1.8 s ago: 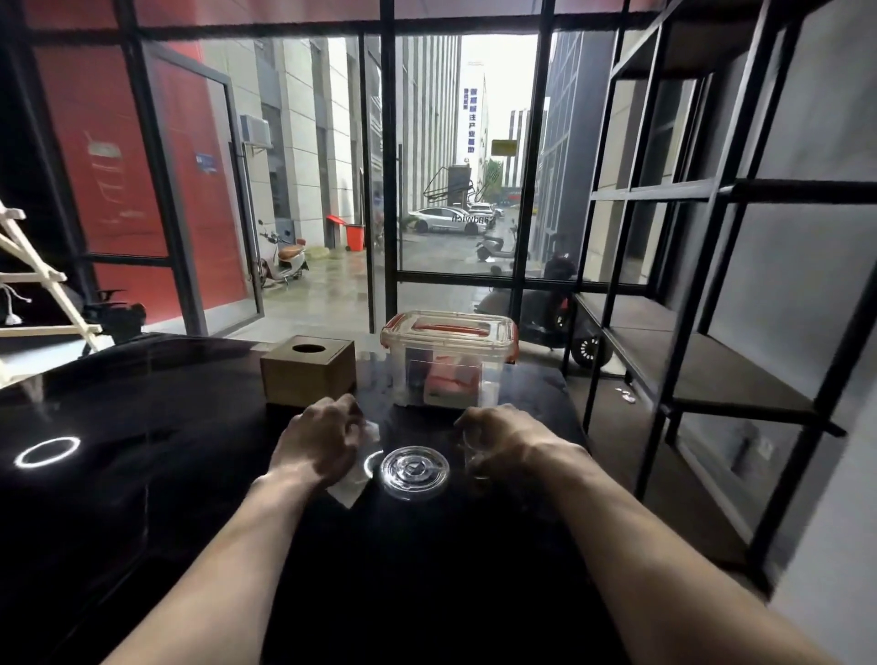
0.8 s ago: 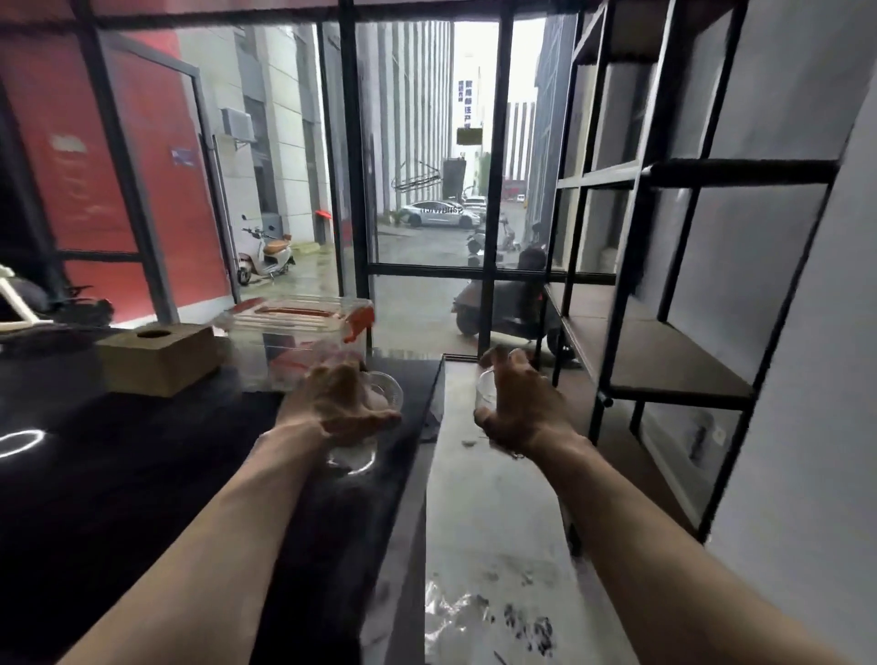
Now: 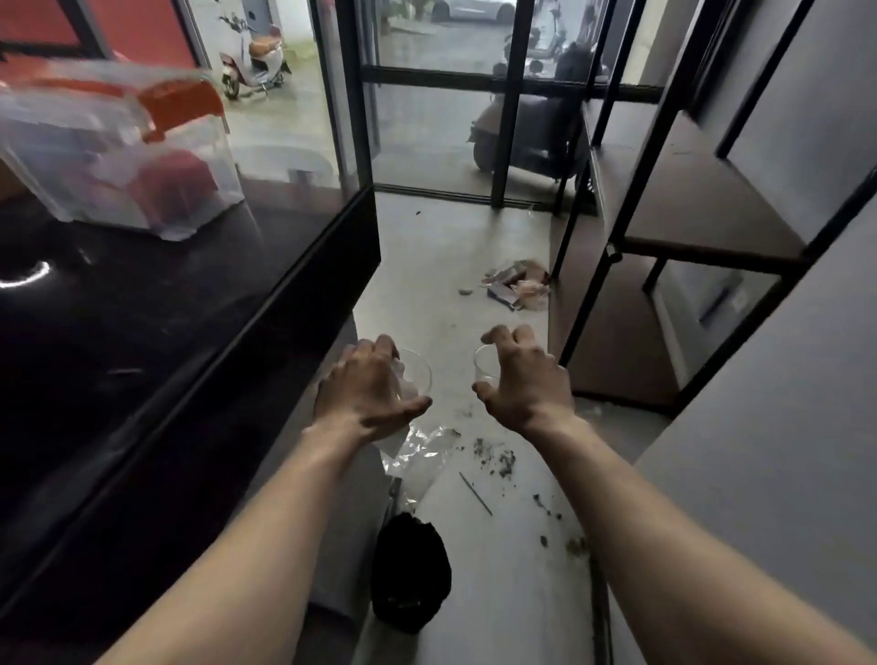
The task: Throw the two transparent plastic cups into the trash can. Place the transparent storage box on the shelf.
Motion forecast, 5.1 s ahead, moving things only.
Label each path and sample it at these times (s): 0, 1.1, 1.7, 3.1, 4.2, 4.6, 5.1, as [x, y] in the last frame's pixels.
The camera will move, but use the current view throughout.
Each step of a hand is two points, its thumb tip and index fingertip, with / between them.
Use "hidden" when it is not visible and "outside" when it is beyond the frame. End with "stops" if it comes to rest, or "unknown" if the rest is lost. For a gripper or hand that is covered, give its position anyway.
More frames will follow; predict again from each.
wide transparent plastic cup: [407, 374] [402, 557] hidden hidden hidden hidden hidden
small transparent plastic cup: [489, 366] [419, 559] hidden hidden hidden hidden hidden
white paper tissue: [399, 411] [400, 570] hidden hidden hidden hidden hidden
transparent storage box with orange handle: [121, 148] [121, 148] [121, 148] [121, 148] [121, 148] [122, 154] [158, 166]
left hand: [433, 397]/[395, 365] [414, 570]/[394, 543] [429, 541]/[409, 501] [390, 494]/[374, 322] outside outside outside
right hand: [477, 382]/[486, 337] [415, 578]/[423, 539] [447, 550]/[453, 511] [510, 489]/[558, 375] [57, 35]/[180, 70] [99, 88]/[174, 90] [158, 79]/[249, 86]

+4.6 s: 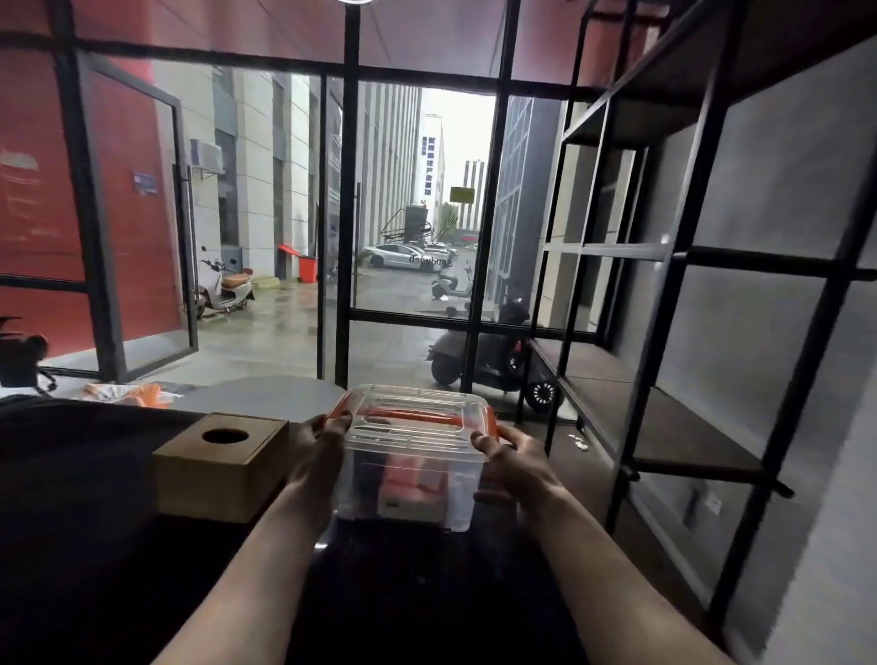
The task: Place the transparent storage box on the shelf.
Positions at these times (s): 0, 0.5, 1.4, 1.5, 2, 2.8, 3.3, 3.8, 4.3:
transparent storage box with orange handle: [411, 458] [545, 494] outside outside [746, 501] [592, 374] [547, 347] [539, 332] [592, 350]
left hand: [349, 412]/[339, 419] [478, 439]/[448, 440] outside/[771, 526] outside/[778, 527] [716, 460]/[665, 458] [580, 349]/[556, 357] [529, 331]/[520, 334] [524, 318]/[518, 320] [578, 335]/[576, 335]
right hand: [473, 433]/[487, 423] [644, 469]/[642, 455] outside outside [831, 472]/[817, 466] [624, 357]/[622, 359] [571, 334]/[572, 336] [560, 324]/[563, 327] [609, 343]/[615, 348]

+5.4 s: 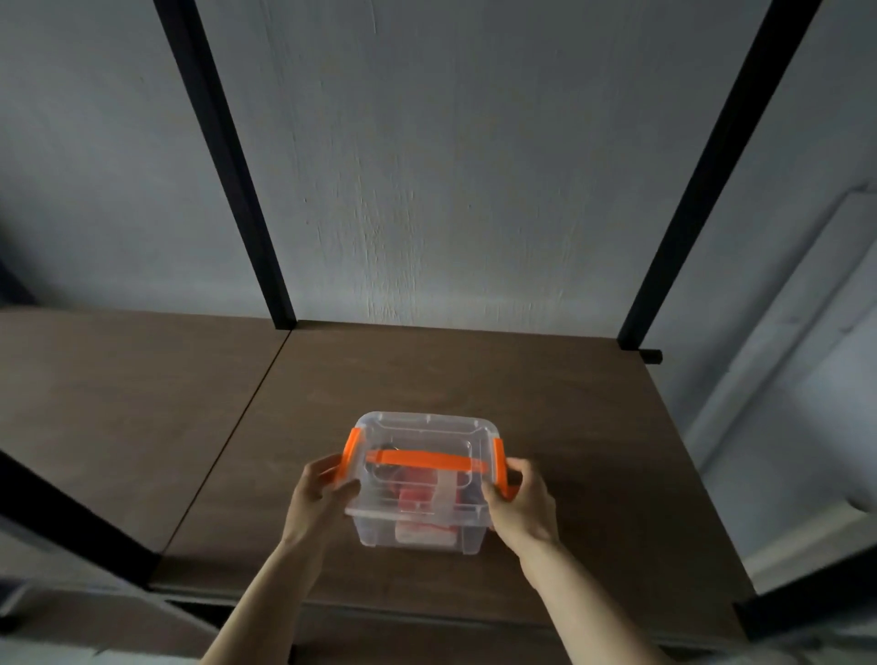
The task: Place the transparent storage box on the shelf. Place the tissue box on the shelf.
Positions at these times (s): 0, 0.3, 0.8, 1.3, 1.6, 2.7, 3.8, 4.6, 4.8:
left hand: [355, 491]/[344, 465] [353, 502]/[340, 474] [431, 525]/[404, 447] outside/[666, 559] unknown
right hand: [484, 481]/[501, 465] [469, 505]/[495, 476] [496, 528]/[527, 457] outside/[865, 656] unknown

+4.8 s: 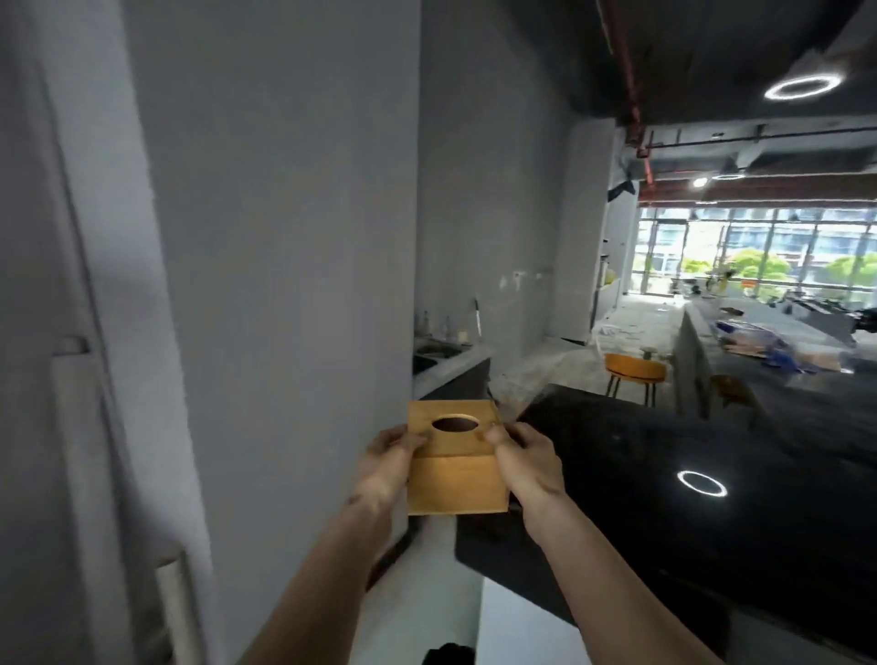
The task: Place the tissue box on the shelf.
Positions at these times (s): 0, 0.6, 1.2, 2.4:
wooden tissue box: [456, 457] outside outside outside
left hand: [425, 432]/[413, 430] outside outside outside
right hand: [491, 422]/[493, 424] outside outside outside

